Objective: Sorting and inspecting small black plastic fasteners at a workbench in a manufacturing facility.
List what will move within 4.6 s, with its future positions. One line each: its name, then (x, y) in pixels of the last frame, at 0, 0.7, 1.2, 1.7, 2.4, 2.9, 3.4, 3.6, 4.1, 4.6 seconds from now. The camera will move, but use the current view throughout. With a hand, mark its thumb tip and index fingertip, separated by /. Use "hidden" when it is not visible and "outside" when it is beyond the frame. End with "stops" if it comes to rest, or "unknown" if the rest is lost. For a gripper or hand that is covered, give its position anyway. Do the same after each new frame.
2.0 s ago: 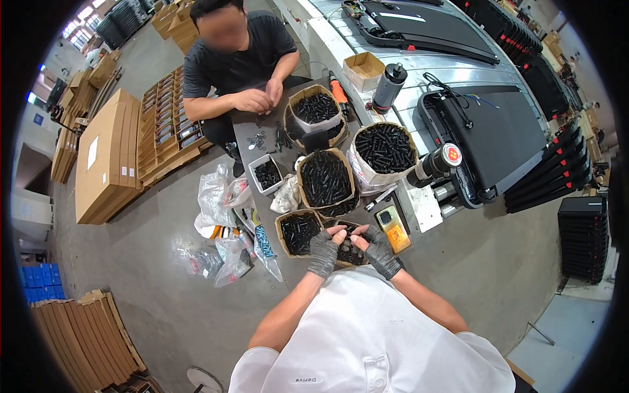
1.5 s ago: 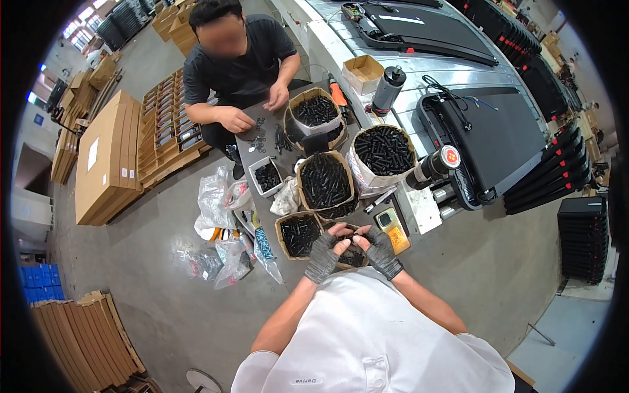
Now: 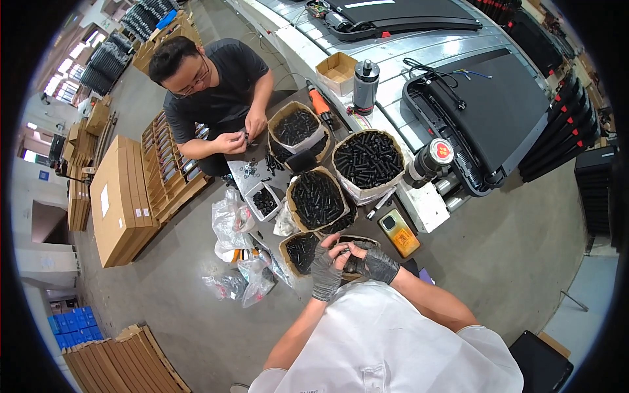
small black fasteners: (347, 248) (344, 246) (336, 245) (340, 247) (335, 240) (301, 198) hidden hidden hidden hidden
left hand: (347, 254)/(346, 246) (343, 251)/(341, 244) (335, 246)/(335, 241) (341, 245)/(341, 240) (332, 244)/(331, 240) (306, 198)/(306, 194) (317, 178)/(319, 176) (317, 175)/(318, 172) (295, 193)/(292, 186) (309, 221)/(306, 216)
right hand: (353, 242)/(337, 246) (349, 245)/(340, 248) (344, 248)/(334, 244) (350, 247)/(344, 244) (343, 242)/(336, 241) (350, 231)/(342, 231) (357, 234)/(348, 233) (359, 234)/(350, 234) (367, 235)/(358, 236) (374, 240)/(366, 240)

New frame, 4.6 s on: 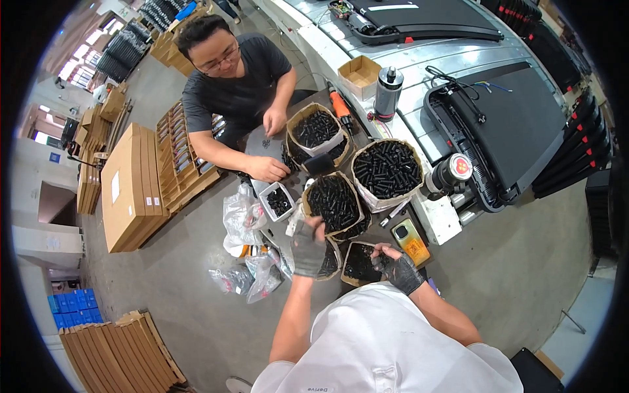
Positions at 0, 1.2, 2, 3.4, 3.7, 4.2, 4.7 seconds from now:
left hand: (322, 226)/(320, 221) (332, 185)/(330, 177) (334, 193)/(331, 190) (305, 211)/(302, 205) (316, 262)/(313, 253) (323, 248)/(323, 238) (317, 258)/(321, 254)

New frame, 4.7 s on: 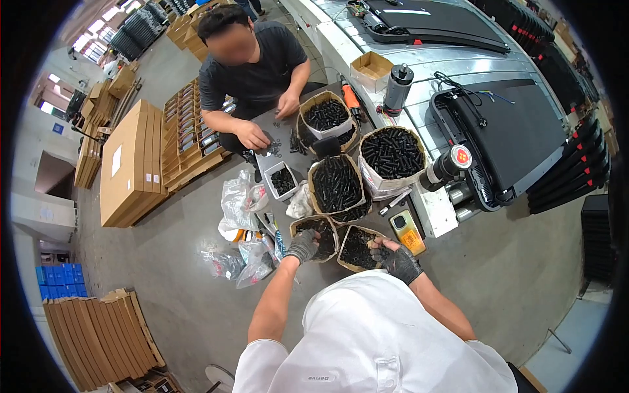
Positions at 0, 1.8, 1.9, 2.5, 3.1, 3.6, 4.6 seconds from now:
small black fasteners: (314, 236) (351, 244) (352, 243) (346, 246) (350, 247) (360, 245) (365, 239)
left hand: (315, 242)/(318, 238) (349, 247)/(345, 236) (351, 247)/(350, 239) (343, 250)/(345, 243) (347, 250)/(350, 245) (357, 249)/(355, 243) (361, 242)/(364, 239)
right hand: (386, 242)/(377, 241) (363, 242)/(359, 240) (362, 243)/(358, 241) (378, 241)/(363, 242) (374, 246)/(364, 241) (376, 241)/(368, 233) (376, 238)/(368, 234)

